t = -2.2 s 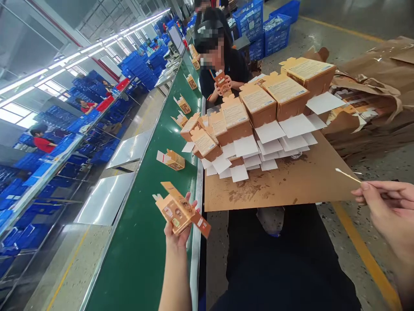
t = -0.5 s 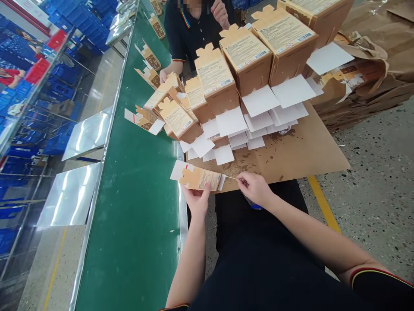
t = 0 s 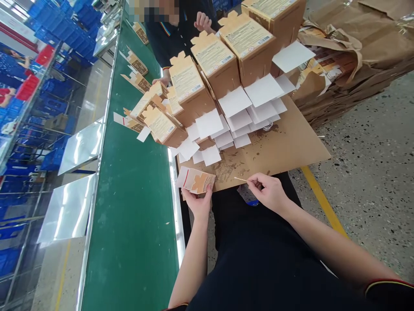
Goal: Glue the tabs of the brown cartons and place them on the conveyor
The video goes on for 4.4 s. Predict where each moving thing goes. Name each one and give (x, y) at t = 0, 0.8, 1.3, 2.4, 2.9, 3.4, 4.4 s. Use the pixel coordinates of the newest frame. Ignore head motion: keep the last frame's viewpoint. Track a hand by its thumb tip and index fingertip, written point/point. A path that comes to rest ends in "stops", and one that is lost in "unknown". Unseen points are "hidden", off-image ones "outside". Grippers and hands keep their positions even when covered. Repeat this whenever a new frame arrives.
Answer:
glue swab: (241, 180) (273, 158) (285, 127) (221, 188) (230, 179) (239, 182) (277, 161)
brown carton: (197, 181) (121, 119) stops
brown carton: (163, 127) (163, 127) (156, 140) (187, 178) (192, 181) (197, 184) (131, 157)
left hand: (210, 183)/(190, 179) (136, 203)/(118, 214) (163, 148)/(158, 144) (205, 185)/(192, 173) unknown
right hand: (247, 181)/(247, 186) (276, 160)/(279, 163) (292, 133)/(290, 133) (227, 189)/(229, 195) (236, 182)/(236, 186) (247, 185)/(248, 190) (281, 162)/(283, 165)

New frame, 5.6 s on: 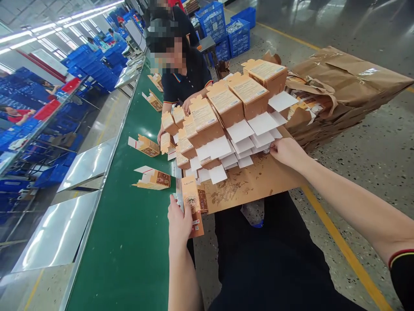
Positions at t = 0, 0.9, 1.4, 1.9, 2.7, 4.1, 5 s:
glue swab: (269, 150) (236, 192) (230, 194) (253, 191) (263, 190) (285, 152) (293, 157)
brown carton: (192, 203) (199, 198) (199, 200) (179, 207) (148, 217) (158, 142) (158, 142)
brown carton: hidden hidden hidden hidden (187, 142) (169, 170) (177, 200)
left hand: (190, 198)/(174, 194) (205, 210)/(201, 200) (205, 213)/(201, 198) unknown
right hand: (273, 148)/(272, 153) (241, 192)/(243, 197) (236, 194)/(237, 198) (258, 193)/(260, 198) (269, 190)/(270, 195) (293, 156)/(292, 158) (300, 160)/(298, 162)

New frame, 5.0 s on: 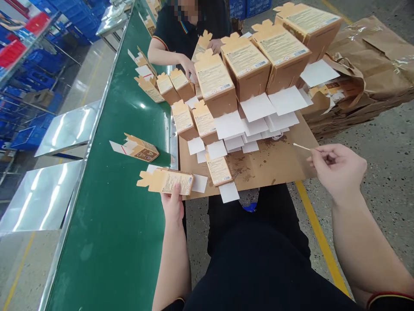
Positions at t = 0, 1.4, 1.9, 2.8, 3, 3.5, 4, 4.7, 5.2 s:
glue swab: (303, 148) (238, 203) (248, 195) (280, 134) (287, 135) (222, 180) (231, 176) (258, 182) (290, 152)
brown carton: (171, 181) (189, 189) (134, 204) (149, 126) stops
brown carton: (219, 169) (219, 169) (219, 169) (210, 186) (189, 198) (190, 179) (174, 186) (150, 198) (144, 186)
left hand: (178, 182)/(167, 173) (204, 191)/(181, 183) (149, 195)/(112, 201) (207, 194)/(206, 189) (193, 206)/(188, 191) (202, 181)/(189, 172) unknown
right hand: (311, 151)/(308, 153) (247, 205)/(245, 213) (257, 198)/(257, 204) (282, 135)/(279, 139) (292, 139)/(289, 139) (228, 183)/(229, 188) (236, 179)/(236, 184) (264, 184)/(263, 188) (295, 156)/(295, 158)

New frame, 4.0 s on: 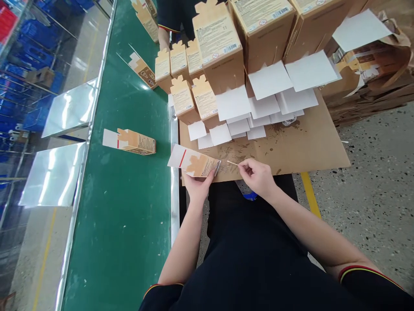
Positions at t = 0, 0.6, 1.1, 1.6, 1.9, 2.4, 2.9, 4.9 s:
glue swab: (234, 163) (262, 171) (302, 140) (291, 121) (304, 131) (229, 173) (247, 163) (297, 119)
brown carton: (174, 172) (148, 186) (142, 47) stops
brown carton: (184, 100) (184, 100) (184, 100) (184, 103) (159, 150) (197, 160) (211, 161) (142, 78)
right hand: (239, 167)/(238, 172) (269, 173)/(267, 178) (308, 144)/(307, 147) (293, 123)/(292, 125) (307, 138)/(305, 140) (234, 174)/(235, 181) (253, 166)/(252, 171) (301, 125)/(300, 127)

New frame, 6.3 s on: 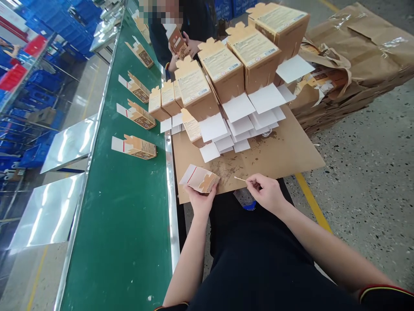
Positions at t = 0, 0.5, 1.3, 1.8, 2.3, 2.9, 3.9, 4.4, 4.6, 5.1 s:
glue swab: (241, 180) (282, 139) (284, 137) (270, 133) (257, 169) (229, 183) (263, 176) (291, 148) (283, 135) (270, 132)
brown carton: (202, 180) (138, 187) (142, 118) stops
brown carton: (192, 127) (192, 127) (192, 127) (191, 132) (188, 173) (193, 173) (148, 186) (129, 175) stops
brown carton: hidden hidden hidden hidden (200, 133) (200, 133) (200, 133) (200, 133) (200, 133) (196, 158)
left hand: (215, 184)/(192, 181) (155, 181)/(131, 187) (161, 149)/(157, 150) (184, 134)/(190, 136) (185, 171)/(184, 164) (195, 172)/(191, 168) (155, 179)/(129, 187) (153, 183)/(137, 186) (190, 137)/(186, 138) (198, 166)/(195, 162)
right hand: (247, 181)/(248, 186) (287, 144)/(287, 146) (291, 142)/(291, 142) (273, 132)/(270, 135) (263, 171)/(262, 174) (234, 185)/(236, 191) (268, 179)/(267, 184) (295, 152)/(296, 154) (289, 141)/(288, 141) (274, 132)/(270, 135)

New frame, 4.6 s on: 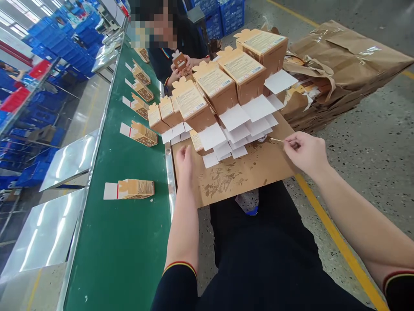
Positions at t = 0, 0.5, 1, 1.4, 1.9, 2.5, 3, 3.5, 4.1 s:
glue swab: (278, 140) (265, 137) (233, 185) (230, 181) (246, 184) (260, 175) (286, 158) (289, 146) (268, 136)
brown carton: (197, 142) (196, 167) (196, 174) (198, 175) (210, 181) (134, 200) (126, 189) stops
brown carton: (192, 105) (192, 105) (192, 105) (192, 105) (192, 105) (192, 105) (192, 105) (193, 144) (195, 178)
left hand: (190, 147)/(186, 148) (199, 174)/(195, 171) (209, 178)/(196, 172) (214, 182)/(196, 175) (223, 186)/(204, 178) (154, 194)/(128, 203) (168, 134)/(176, 133) unknown
right hand: (284, 145)/(283, 145) (269, 137)/(266, 140) (240, 189)/(240, 193) (237, 184)/(238, 189) (251, 186)/(251, 191) (267, 176)/(268, 182) (290, 161)/(293, 165) (295, 151)/(295, 153) (270, 138)/(267, 141)

